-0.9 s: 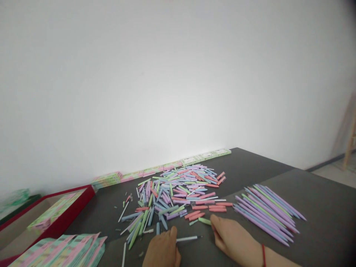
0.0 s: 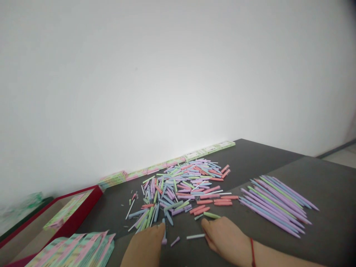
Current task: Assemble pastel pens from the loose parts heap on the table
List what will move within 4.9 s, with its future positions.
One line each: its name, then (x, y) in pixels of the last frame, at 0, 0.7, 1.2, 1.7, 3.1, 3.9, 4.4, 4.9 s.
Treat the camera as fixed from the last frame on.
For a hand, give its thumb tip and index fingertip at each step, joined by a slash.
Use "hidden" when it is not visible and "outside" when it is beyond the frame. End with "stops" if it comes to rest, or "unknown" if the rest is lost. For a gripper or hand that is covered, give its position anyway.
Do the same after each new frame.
white pen refill: (196, 237) (199, 235) hidden hidden (188, 238) (188, 238) (188, 238) (192, 210)
purple pen barrel: (164, 233) (183, 252) (188, 233) (191, 228) (180, 229) (173, 225) (178, 225) (178, 223)
left hand: (155, 243)/(166, 243) (176, 252)/(181, 247) (170, 222)/(174, 226) (185, 237)/(191, 234) (178, 220)/(182, 217) (171, 216)/(171, 210) (179, 220)/(178, 210) (180, 223)/(182, 215)
right hand: (210, 233)/(208, 233) outside/(183, 245) (193, 242)/(192, 240) (195, 241)/(187, 233) (193, 233)/(187, 224) (195, 220)/(189, 217) (196, 219)/(195, 217) (196, 202)/(196, 208)

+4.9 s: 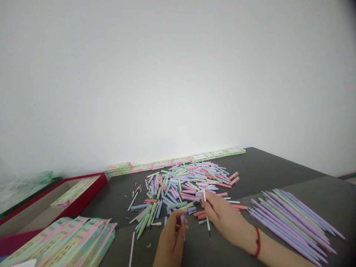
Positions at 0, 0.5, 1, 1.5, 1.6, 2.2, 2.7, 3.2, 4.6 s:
white pen refill: (207, 214) (219, 244) (218, 245) (217, 244) (217, 244) (218, 250) (200, 239) hidden (203, 241)
purple pen barrel: (182, 224) (190, 223) hidden hidden hidden hidden (175, 219) (170, 216) (196, 250)
small purple pen plunger: hidden hidden (194, 230) (193, 230) (193, 231) (185, 238) (177, 244) (177, 244) (200, 234)
left hand: (184, 224)/(187, 216) (186, 228)/(194, 224) (188, 232)/(198, 231) (187, 233)/(197, 231) (188, 233)/(197, 232) (190, 239)/(201, 238) (171, 212)/(172, 210) (164, 208)/(160, 207) (187, 235)/(189, 236)
right hand: (204, 205)/(203, 212) (201, 234)/(207, 244) (200, 240)/(208, 244) (204, 242)/(209, 245) (204, 242)/(209, 245) (200, 241)/(204, 250) (203, 246)/(208, 251) (185, 240)/(182, 230) (211, 249)/(206, 247)

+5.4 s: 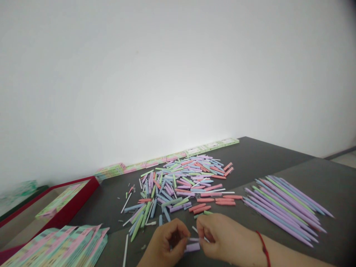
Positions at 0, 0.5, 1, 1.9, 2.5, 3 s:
white pen refill: (196, 231) (207, 242) (208, 243) (209, 244) hidden hidden
small purple pen plunger: (194, 240) (190, 226) (192, 231) stops
left hand: (186, 242)/(189, 243) (185, 226)/(185, 229) (190, 231)/(191, 237) (164, 216)/(165, 219) (129, 204)/(136, 203) (134, 210)/(133, 206)
right hand: (206, 242)/(203, 241) (198, 224)/(199, 228) (197, 233)/(196, 236) (199, 227)/(199, 229) (199, 228)/(198, 231) (198, 228)/(199, 232)

